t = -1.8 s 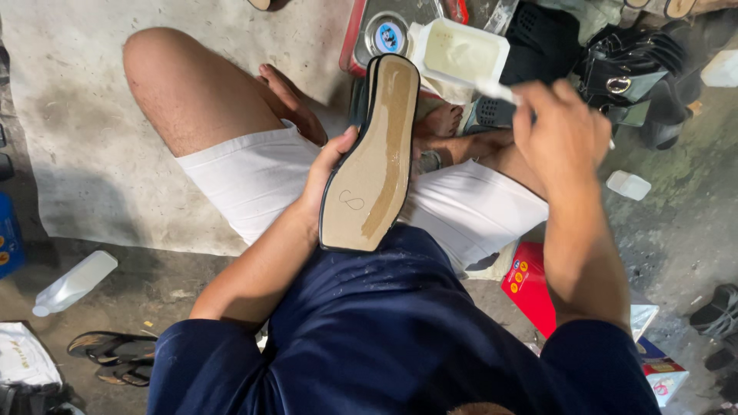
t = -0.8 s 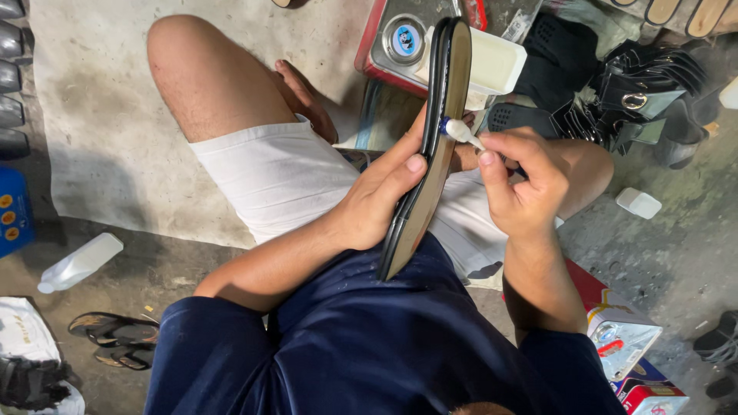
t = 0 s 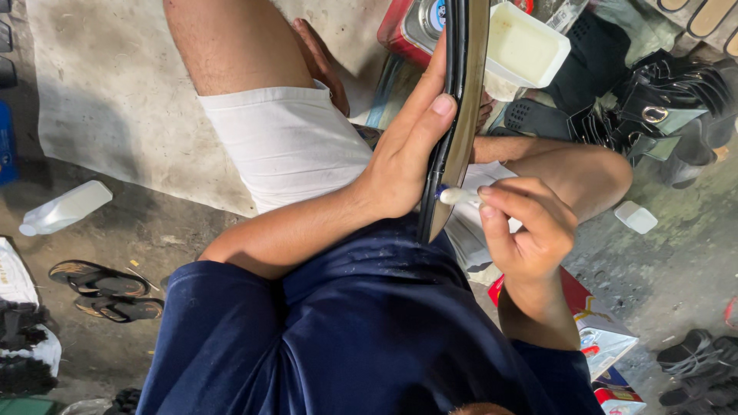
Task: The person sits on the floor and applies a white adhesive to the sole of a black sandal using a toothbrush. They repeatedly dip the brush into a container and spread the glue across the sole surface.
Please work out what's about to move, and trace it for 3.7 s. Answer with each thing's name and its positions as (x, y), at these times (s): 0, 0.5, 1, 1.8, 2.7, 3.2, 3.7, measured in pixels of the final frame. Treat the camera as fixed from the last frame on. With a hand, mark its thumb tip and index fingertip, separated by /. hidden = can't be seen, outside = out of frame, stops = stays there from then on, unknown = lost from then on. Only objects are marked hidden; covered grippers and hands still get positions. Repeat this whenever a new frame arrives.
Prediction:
white toothbrush with blue bristles: (484, 201) (492, 185) (465, 209) (465, 200) (475, 216) (533, 172) (504, 113)
tan sandal sole with black edge: (461, 110) (470, 116) (454, 114) (454, 144) (461, 154) (445, 130) (441, 124)
tan sandal sole with black edge: (447, 107) (456, 114) (438, 114) (438, 140) hidden hidden hidden
left hand: (445, 103)/(448, 38) (450, 113)/(454, 52) (434, 86)/(443, 44) (446, 98)/(477, 128) (459, 104)/(488, 133) (428, 78)/(489, 105) (410, 101)/(448, 66)
right hand: (485, 196)/(490, 188) (492, 184)/(497, 176) (470, 206)/(473, 197) (473, 198)/(473, 190) (485, 211)/(479, 203) (532, 181)/(534, 168) (504, 137)/(504, 126)

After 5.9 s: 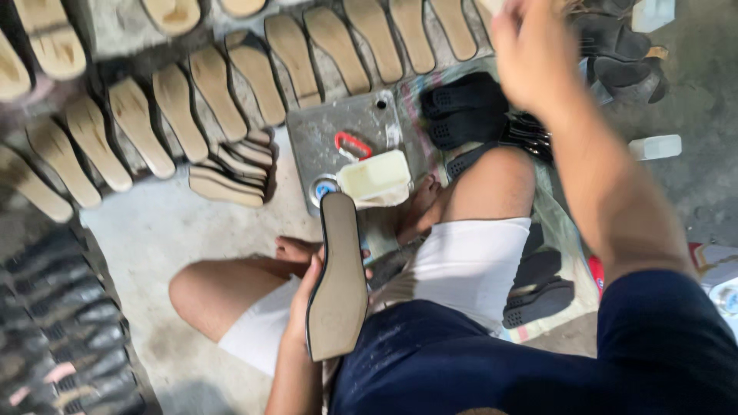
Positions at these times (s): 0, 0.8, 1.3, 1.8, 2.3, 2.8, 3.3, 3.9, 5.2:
white toothbrush with blue bristles: hidden (421, 185) (423, 200) (392, 230) (384, 246) (378, 278) (373, 313) (374, 305) (425, 188)
tan sandal sole with black edge: (338, 277) (331, 285) (334, 278) (366, 296) (357, 290) (338, 277) (323, 276) (340, 268) (322, 252)
left hand: (313, 258)/(343, 238) (305, 271)/(321, 241) (309, 264)/(322, 232) (347, 291)/(358, 251) (341, 289)/(350, 249) (318, 282)/(320, 243) (297, 274)/(291, 242) (312, 264)/(311, 235) (326, 279)/(292, 254)

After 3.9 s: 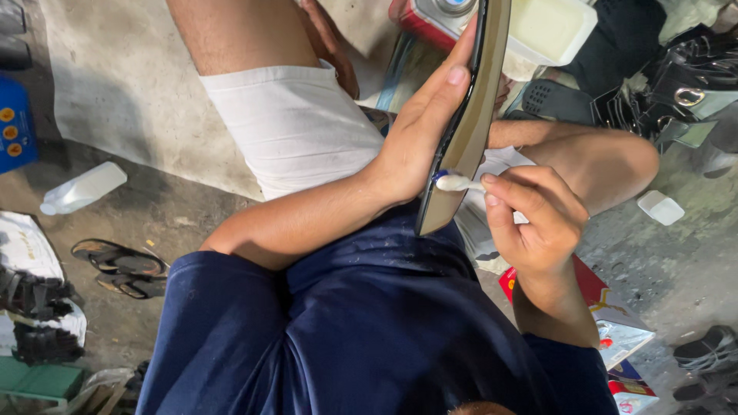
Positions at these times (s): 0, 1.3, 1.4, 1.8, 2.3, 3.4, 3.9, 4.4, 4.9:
white toothbrush with blue bristles: (484, 187) (653, 108) (624, 122) (539, 142) (535, 151) (518, 161) (597, 189) (547, 178) (582, 49)
tan sandal sole with black edge: (473, 110) (508, 73) (505, 87) (511, 103) (508, 114) (493, 110) (449, 57) (471, 28) (427, 91)
left hand: (457, 75)/(471, 32) (476, 113)/(466, 36) (478, 122)/(470, 39) (483, 137)/(503, 68) (481, 149)/(509, 64) (478, 170)/(483, 50) (416, 30)/outside (400, 45)/(478, 10) (394, 54)/(446, 64)
right hand: (490, 184)/(490, 175) (608, 121)/(626, 108) (607, 135)/(627, 120) (537, 146)/(554, 131) (542, 154)/(556, 143) (521, 158)/(529, 149) (544, 201)/(550, 155) (499, 194)/(502, 153) (587, 58)/(585, 41)

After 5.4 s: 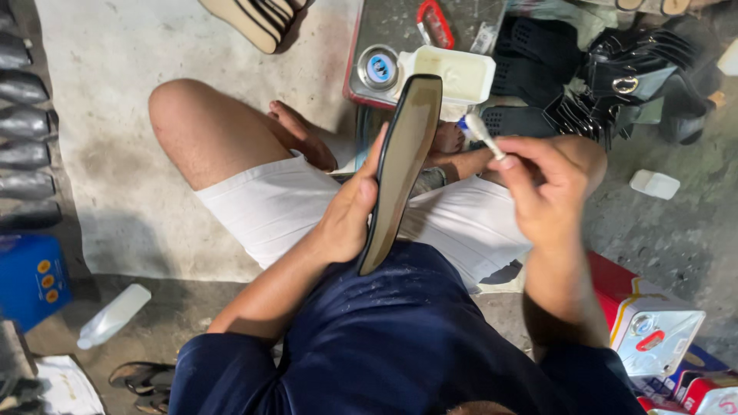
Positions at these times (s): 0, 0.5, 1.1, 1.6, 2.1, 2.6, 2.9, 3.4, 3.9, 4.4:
white toothbrush with blue bristles: (497, 152) (481, 145) (454, 177) (427, 195) (413, 213) (403, 219) (417, 218) (430, 202) (441, 166) (515, 186)
tan sandal sole with black edge: (401, 171) (427, 174) (409, 169) (385, 155) (378, 141) (390, 136) (393, 140) (380, 143) (419, 150) (401, 96)
left hand: (368, 183)/(384, 126) (403, 206)/(417, 146) (379, 179)/(403, 126) (352, 152)/(370, 102) (336, 122)/(349, 85) (346, 107)/(388, 91) (353, 107)/(408, 113) (334, 108)/(400, 104) (364, 135)/(417, 145) (360, 116)/(407, 108)
right hand: (500, 156)/(500, 141) (483, 148)/(486, 135) (457, 176)/(458, 167) (431, 196)/(430, 190) (420, 212)/(414, 206) (413, 215)/(405, 214) (437, 221)/(417, 216) (448, 216)/(439, 208) (465, 173)/(448, 160) (471, 204)/(482, 180)

